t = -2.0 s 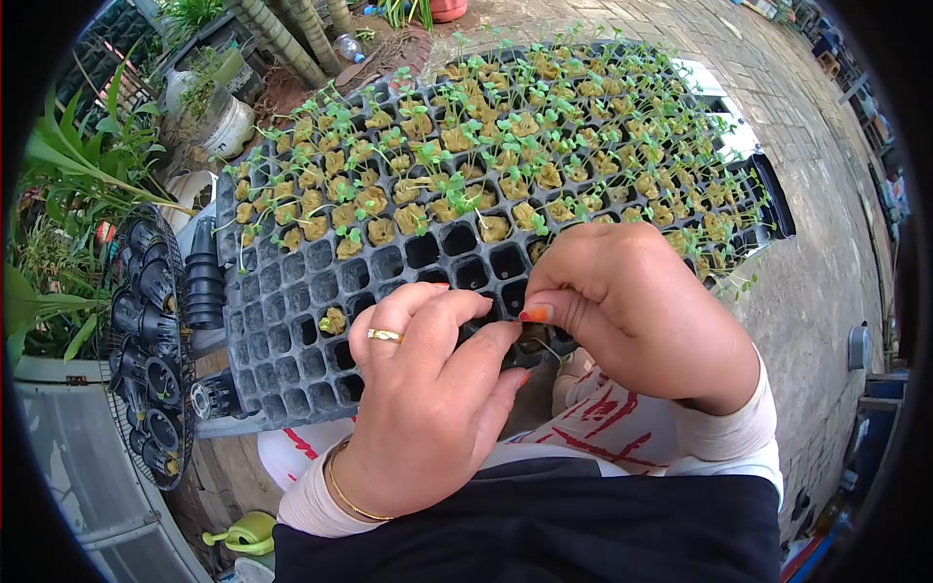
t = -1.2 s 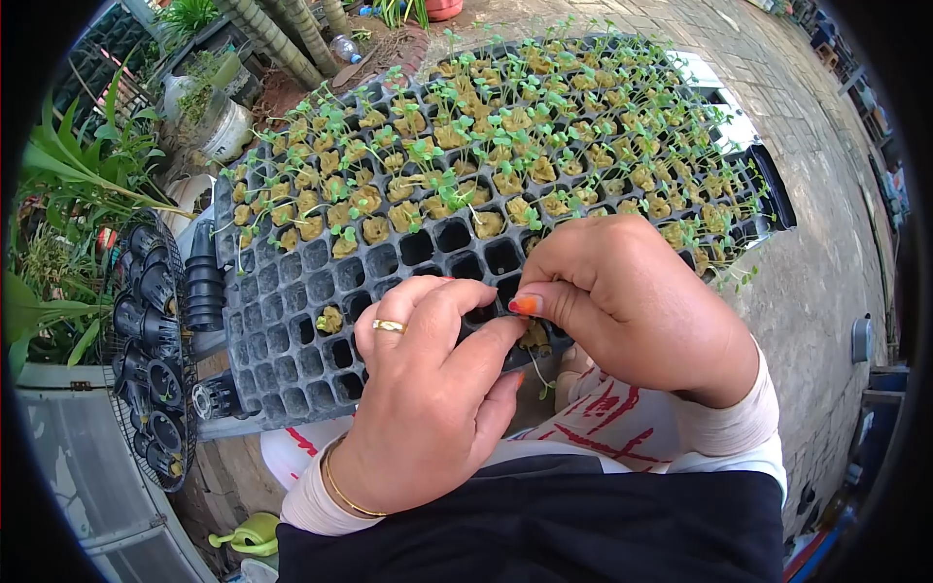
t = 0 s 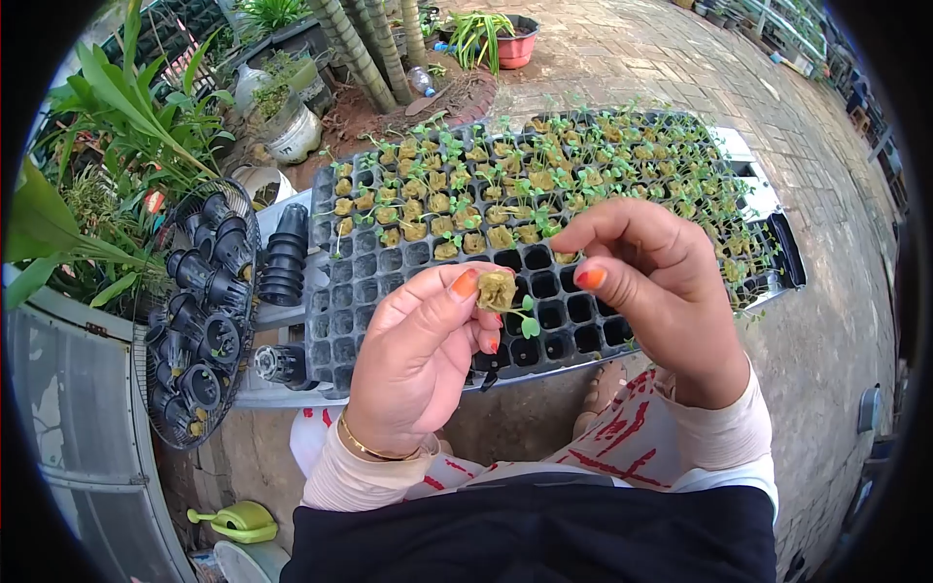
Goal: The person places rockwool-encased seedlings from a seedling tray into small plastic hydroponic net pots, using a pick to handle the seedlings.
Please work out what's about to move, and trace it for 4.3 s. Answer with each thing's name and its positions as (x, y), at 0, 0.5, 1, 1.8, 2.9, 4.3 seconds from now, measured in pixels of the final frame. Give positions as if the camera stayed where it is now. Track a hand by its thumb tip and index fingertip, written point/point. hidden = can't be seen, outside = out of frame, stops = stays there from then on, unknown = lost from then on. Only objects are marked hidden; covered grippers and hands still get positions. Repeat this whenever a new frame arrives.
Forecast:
seedling in rockwool cube: (496, 290) (502, 289) (482, 283) (483, 283) (452, 270) (500, 300)
thin wooden pick: hidden hidden hidden (508, 278) (553, 309) (573, 301)
left hand: (444, 287)/(493, 268) (455, 304)/(490, 274) (442, 293)/(473, 256) (442, 291)/(465, 260) (431, 290)/(429, 243) (434, 352)/(412, 286)
right hand: (573, 268)/(565, 245) (509, 313)/(518, 291) (541, 283)/(538, 272) (527, 312)/(521, 289) (643, 315)/(578, 302) (500, 328)/(492, 269)

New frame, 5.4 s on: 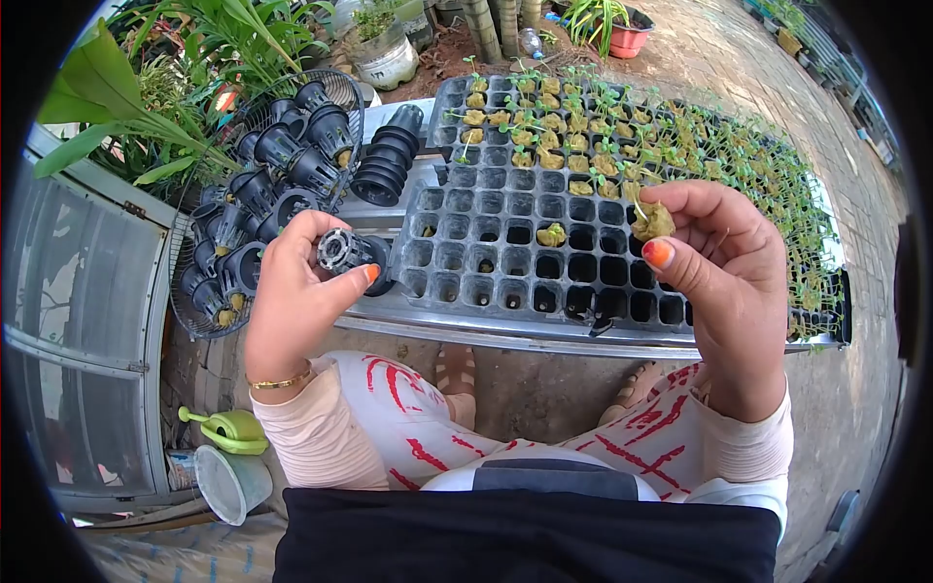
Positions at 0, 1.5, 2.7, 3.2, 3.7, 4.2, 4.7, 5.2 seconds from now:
seedling in rockwool cube: (652, 222) (586, 268) (580, 317) (584, 309) (632, 241) (682, 210) (712, 271) (611, 263)
black plastic net pot: (347, 255) (467, 253) (477, 296) (478, 265) (442, 239) (506, 238) (598, 363) (529, 335)
black net pot with whitish base: hidden (539, 250) (546, 269) (554, 260) (509, 255) (514, 313) (647, 370) (591, 368)
thin wooden pick: (720, 240) (667, 275) hidden hidden hidden hidden hidden hidden
left hand: (366, 275)/(350, 235) (497, 284)/(451, 209) (501, 349)/(459, 263) (511, 289)/(451, 214) (403, 242)/(449, 177) (414, 268)/(526, 202) (626, 474)/(610, 274) (572, 400)/(564, 315)
right hand: (648, 251)/(649, 196) (610, 269)/(566, 247) (591, 317)/(559, 309) (598, 326)/(562, 285) (643, 247)/(617, 208) (684, 219)/(654, 182) (711, 307)/(723, 194) (587, 285)/(606, 230)

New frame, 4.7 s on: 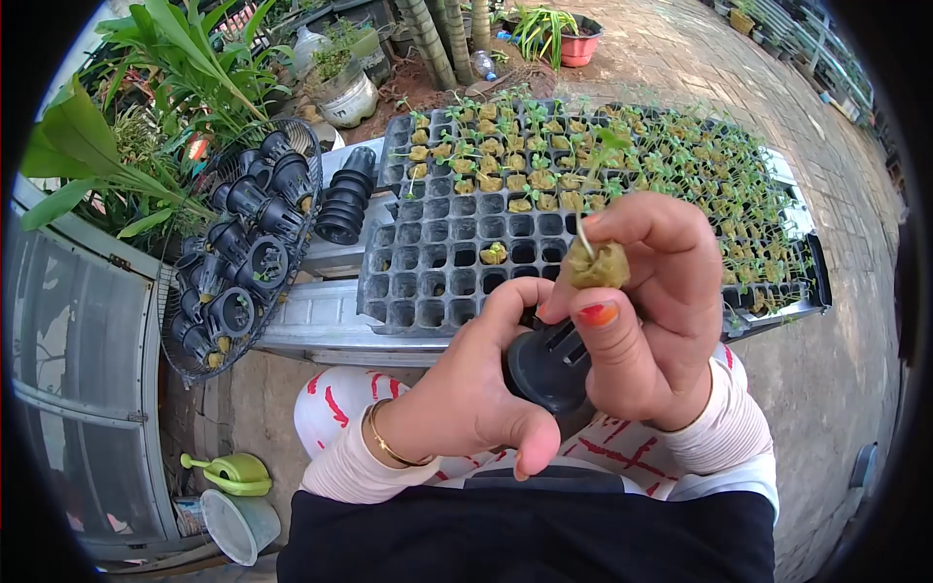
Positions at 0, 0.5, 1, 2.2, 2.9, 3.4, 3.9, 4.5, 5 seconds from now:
seedling in rockwool cube: (595, 265) (512, 273) (505, 252) (593, 243) (552, 262) (537, 262) (553, 254) (560, 256) (561, 262)
black plastic net pot: (528, 364) (465, 346) (296, 340) (470, 228) (494, 247) (501, 259) (517, 255) (527, 250) (535, 258)
black net pot with whitish base: (554, 364) (513, 371) (354, 311) (334, 283) stops
left hand: (559, 463)/(542, 282) (513, 401)/(496, 326) (368, 344)/(317, 306) (475, 250)/(462, 186) (481, 269)/(494, 204) (492, 279)/(506, 212) (501, 275)/(521, 213) (505, 270)/(530, 209) (506, 277)/(538, 216)
right hand: (592, 299)/(605, 191) (492, 296)/(505, 245) (493, 287)/(506, 203) (602, 261)/(598, 222) (566, 282)/(557, 242) (555, 282)/(550, 245) (569, 283)/(556, 243) (595, 265)/(582, 208) (582, 278)/(576, 191)

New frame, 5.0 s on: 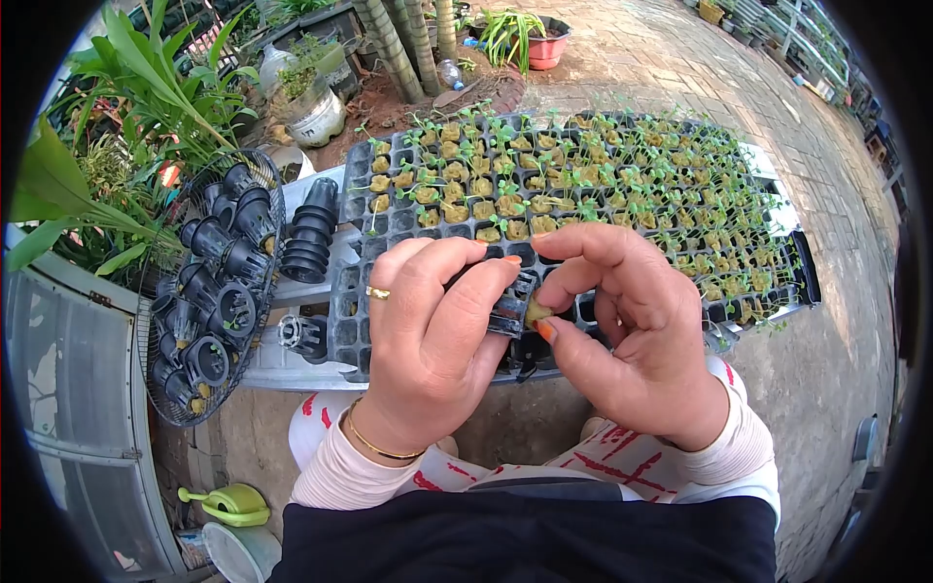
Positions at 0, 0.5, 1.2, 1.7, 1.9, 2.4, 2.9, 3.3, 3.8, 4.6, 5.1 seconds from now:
seedling in rockwool cube: (536, 309) (541, 303) (542, 301) (542, 285) (543, 288) (536, 286) (533, 287) (532, 289) (537, 295) (525, 282) (524, 278)
black plastic net pot: (509, 303) (510, 299) (490, 249) (489, 245) (494, 248) (485, 244) (484, 246) (485, 251) (540, 296) (566, 246) (565, 249)
left hand: (479, 321)/(509, 262) (481, 322)/(514, 253) (486, 287)/(491, 209) (480, 264)/(495, 220) (489, 268)/(492, 224) (473, 264)/(490, 223) (447, 260)/(497, 229) (506, 301)/(488, 222) (531, 317)/(511, 234) (524, 310)/(505, 266) (522, 301)/(507, 276)
right hand: (560, 324)/(549, 233) (548, 330)/(555, 222) (574, 265)/(559, 254) (553, 299)/(556, 264) (554, 297)/(559, 275) (550, 297)/(551, 275) (542, 327)/(552, 268) (560, 319)/(574, 298) (551, 370)/(572, 222) (619, 220)/(594, 203) (613, 224)/(589, 208)

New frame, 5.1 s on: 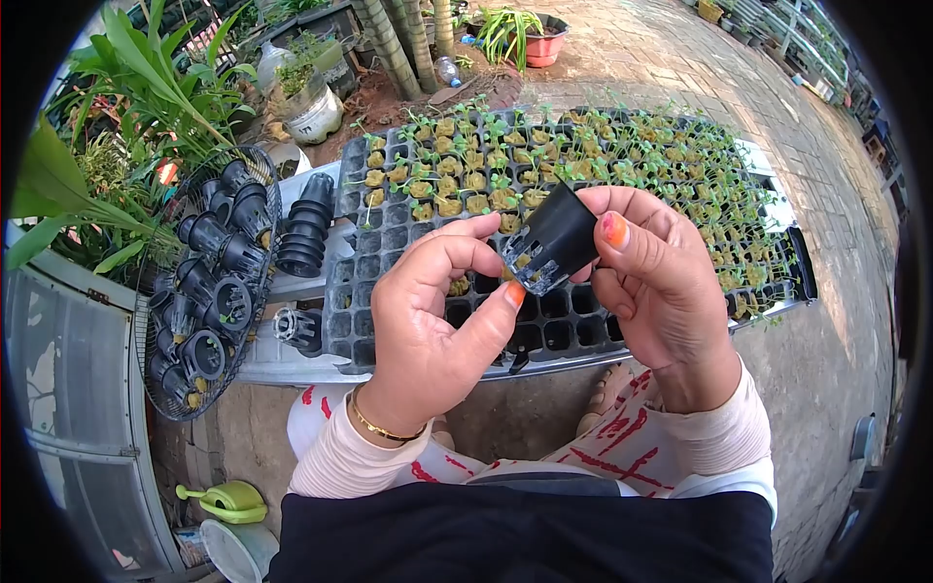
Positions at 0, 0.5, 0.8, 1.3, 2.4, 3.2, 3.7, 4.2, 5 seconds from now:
seedling in rockwool cube: (513, 268) (502, 279) (431, 292) (224, 255) (257, 177) hidden hidden hidden hidden
black plastic net pot: (554, 239) (544, 243) (468, 250) (201, 221) (238, 173) hidden hidden hidden hidden
black net pot with whitish base: (299, 328) (299, 328) (299, 328) (299, 328) (299, 328) (281, 318) (525, 307) (522, 301) (522, 301)
thin wooden pick: hidden hidden hidden hidden hidden hidden hidden (716, 255) (703, 292)
left hand: (512, 291)/(497, 267) (504, 307)/(481, 277) (411, 306)/(404, 273) (182, 258)/(201, 248) (133, 272)/(186, 225) (140, 276)/(188, 220) (349, 291)/(358, 224) (603, 422)/(610, 370) (643, 402)/(642, 328)
right hand: (600, 213)/(579, 199) (589, 227)/(570, 201) (499, 219)/(493, 189) (179, 196)/(207, 199) (254, 158)/(258, 142) (292, 330)/(274, 286) (544, 329)/(514, 258) (786, 232)/(716, 243) (726, 258)/(723, 276)

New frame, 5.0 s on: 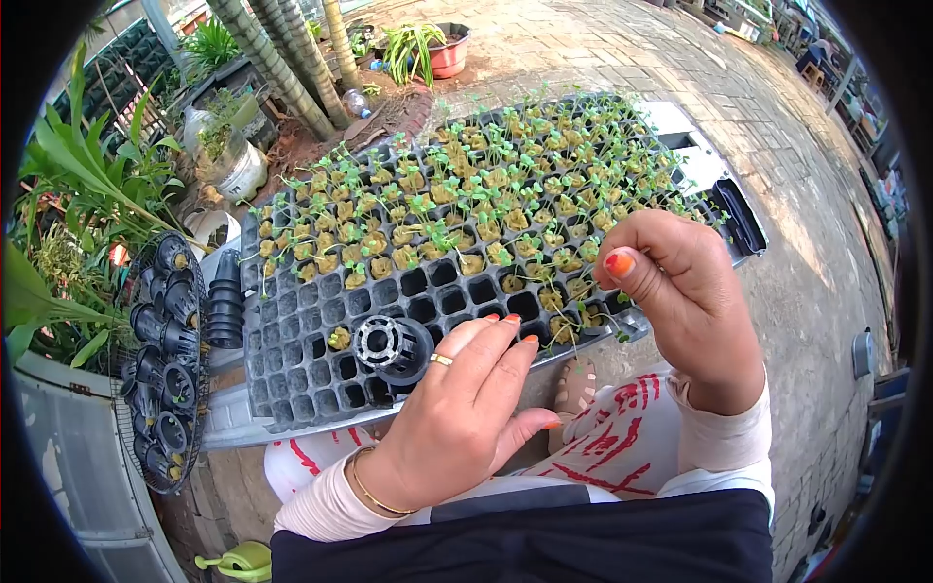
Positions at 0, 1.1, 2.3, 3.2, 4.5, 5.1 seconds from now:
thin wooden pick: (586, 299) (585, 294) (301, 284) (333, 283) (320, 278) (232, 357)
seedling in rockwool cube: (354, 278) (354, 278) (354, 278) hidden (326, 274) (262, 305)
left hand: (553, 423)/(529, 349) (572, 427)/(537, 339) (246, 339)/(240, 313) (313, 322)/(317, 284) (315, 310)/(301, 282) (223, 331)/(238, 302)
right hand: (603, 255)/(615, 271) (613, 253)/(620, 268) (295, 255)/(316, 251) (349, 271)/(354, 265) (349, 275)/(330, 271) (249, 455)/(306, 351)

